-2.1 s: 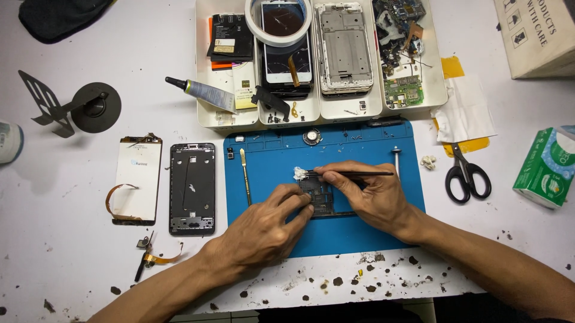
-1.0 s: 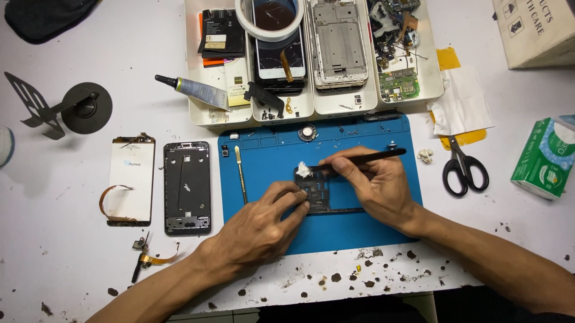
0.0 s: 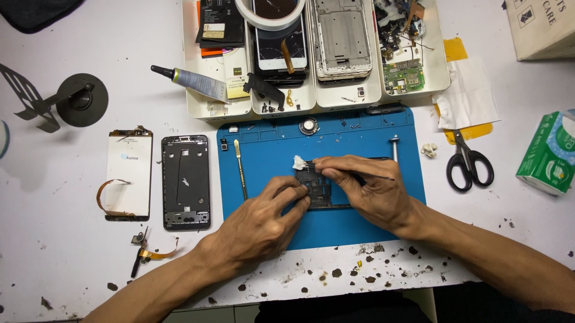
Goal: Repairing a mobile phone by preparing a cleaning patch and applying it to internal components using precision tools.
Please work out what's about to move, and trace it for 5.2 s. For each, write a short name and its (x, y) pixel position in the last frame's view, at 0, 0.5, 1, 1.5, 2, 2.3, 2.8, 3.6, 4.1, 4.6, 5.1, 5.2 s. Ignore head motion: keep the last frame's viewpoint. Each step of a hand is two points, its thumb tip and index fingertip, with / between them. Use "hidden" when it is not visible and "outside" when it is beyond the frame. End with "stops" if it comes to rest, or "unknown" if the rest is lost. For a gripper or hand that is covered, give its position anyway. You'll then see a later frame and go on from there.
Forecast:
black tweezers: (352, 171) (357, 155) (360, 155) (357, 175) (357, 161) (356, 161) (350, 164) (361, 152) (361, 153) (371, 151) (369, 162) (369, 164)
small white tissue wad: (299, 162) (301, 169) (305, 169) (304, 168) (305, 171) (305, 163) (301, 163) (305, 163) (307, 181) stops
left hand: (298, 209)/(305, 204) (298, 207)/(306, 202) (302, 207)/(309, 202) (302, 208)/(310, 203) (303, 209)/(311, 203) (302, 208)/(308, 204) (301, 209)/(308, 205) (300, 209)/(310, 202) (305, 191)/(304, 176) (298, 183)/(299, 179) (296, 181)/(299, 171) (296, 181)/(299, 172)
right hand: (328, 165)/(316, 162) (331, 157)/(322, 159) (339, 156)/(331, 154) (331, 173)/(322, 172) (330, 165)/(320, 167) (327, 159)/(317, 158) (323, 161)/(310, 160) (335, 154)/(323, 157) (344, 154)/(332, 162) (351, 150)/(337, 155) (346, 167)/(336, 163) (346, 169)/(335, 164)

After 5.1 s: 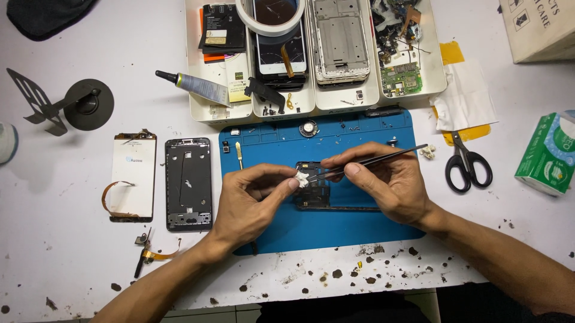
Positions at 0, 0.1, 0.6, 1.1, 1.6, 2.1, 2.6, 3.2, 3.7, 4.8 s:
black tweezers: (367, 162) (367, 164) (369, 169) (366, 177) (367, 189) (354, 165) (348, 171) (347, 167) (346, 165) (362, 153)
small white tissue wad: (302, 179) (302, 180) (303, 181) (304, 181) (303, 182) (305, 163) (299, 162) (299, 163) (299, 167) (309, 162)
left hand: (295, 182)/(298, 171) (296, 182)/(299, 172) (296, 181)/(300, 175) (297, 183)/(300, 175) (297, 183)/(282, 160) (305, 206)/(307, 198) stops
right hand: (344, 167)/(334, 163) (344, 169)/(334, 164) (344, 174)/(334, 169) (338, 180)/(327, 176) (332, 188)/(319, 183) (328, 164)/(315, 158) (319, 167)/(308, 162) (321, 162)/(307, 158) (319, 162)/(307, 160) (328, 154)/(317, 154)

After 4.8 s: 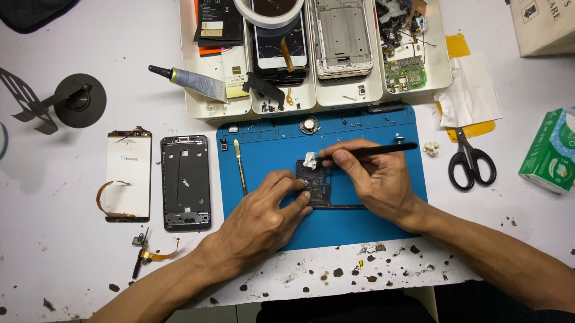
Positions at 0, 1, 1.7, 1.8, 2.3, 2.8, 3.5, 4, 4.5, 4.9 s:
black tweezers: (366, 152) (351, 169) (356, 168) (353, 170) (350, 171) (350, 170) (352, 170) (352, 174) (352, 169) (354, 168)
small white tissue wad: (310, 161) (300, 162) (301, 163) (301, 163) (299, 162) (300, 161) (302, 162) (301, 165) (301, 160) (301, 160)
right hand: (330, 153)/(318, 153) (323, 164)/(313, 158) (329, 161)/(319, 159) (327, 163)/(316, 162) stops

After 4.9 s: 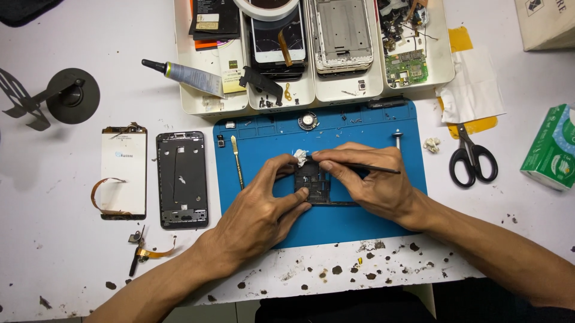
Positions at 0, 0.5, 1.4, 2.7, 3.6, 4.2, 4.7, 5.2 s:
black tweezers: (354, 165) (352, 169) (351, 167) (353, 164) (354, 163) (357, 161) (362, 160) (377, 152)
small white tissue wad: (300, 157) (301, 159) (300, 159) (301, 158) (300, 156) (303, 158) (307, 165) (317, 157)
right hand: (324, 160)/(313, 157) (324, 161)/(313, 158) (323, 160)/(311, 156) (322, 158)/(311, 156) (325, 156)/(313, 152) (326, 154)/(316, 152) (331, 153)/(321, 154) (345, 149)/(337, 146)

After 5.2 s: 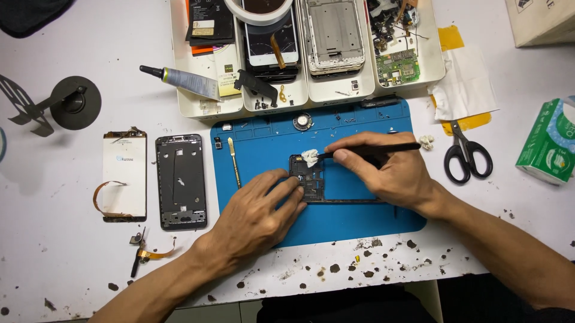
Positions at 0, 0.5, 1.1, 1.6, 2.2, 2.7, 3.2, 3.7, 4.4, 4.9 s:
black tweezers: (368, 150) (344, 166) (341, 164) (342, 165) (342, 163) (342, 161) (334, 174) (335, 167) (343, 164) (343, 164)
small white tissue wad: (310, 157) (294, 158) stops
right hand: (337, 148)/(329, 145) (318, 161)/(307, 158) (315, 158)/(303, 155) (314, 160)/(302, 156) (312, 167)/(302, 157) (311, 168)/(303, 155) (313, 180)/(298, 160) (317, 176)/(312, 161) (326, 161)/(310, 160) (325, 161)/(310, 160)

